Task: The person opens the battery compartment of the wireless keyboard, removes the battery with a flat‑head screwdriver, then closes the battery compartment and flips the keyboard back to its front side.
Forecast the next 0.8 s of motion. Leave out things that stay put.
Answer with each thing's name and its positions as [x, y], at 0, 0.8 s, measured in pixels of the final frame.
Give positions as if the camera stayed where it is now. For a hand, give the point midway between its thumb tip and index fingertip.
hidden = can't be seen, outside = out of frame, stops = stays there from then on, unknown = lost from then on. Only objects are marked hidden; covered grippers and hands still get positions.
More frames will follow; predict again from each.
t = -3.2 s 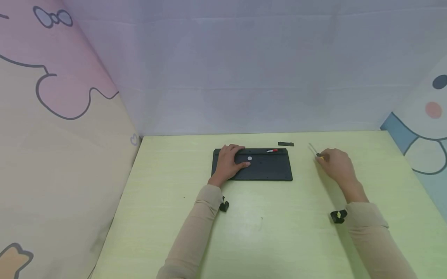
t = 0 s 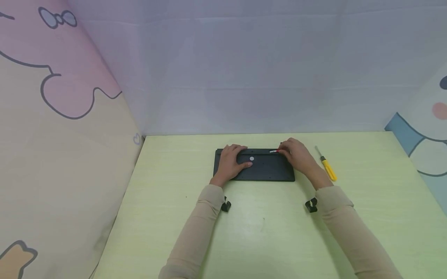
red and silver battery: [276, 151] [286, 150]
right hand: [278, 151] [289, 149]

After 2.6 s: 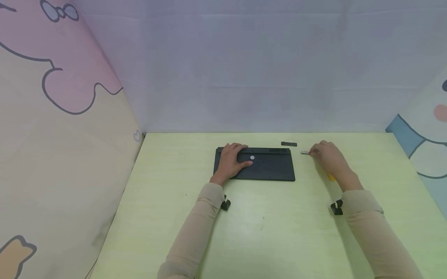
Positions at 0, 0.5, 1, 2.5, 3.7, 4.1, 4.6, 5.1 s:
red and silver battery: [307, 153] [307, 152] hidden hidden hidden hidden hidden [306, 134]
black battery cover: [289, 144] [289, 144] [289, 144] [290, 144] [289, 140] [288, 142] [284, 144] [279, 148]
right hand: [310, 155] [309, 151] [303, 148] [292, 145] [293, 140] [292, 140] [288, 142] [283, 145]

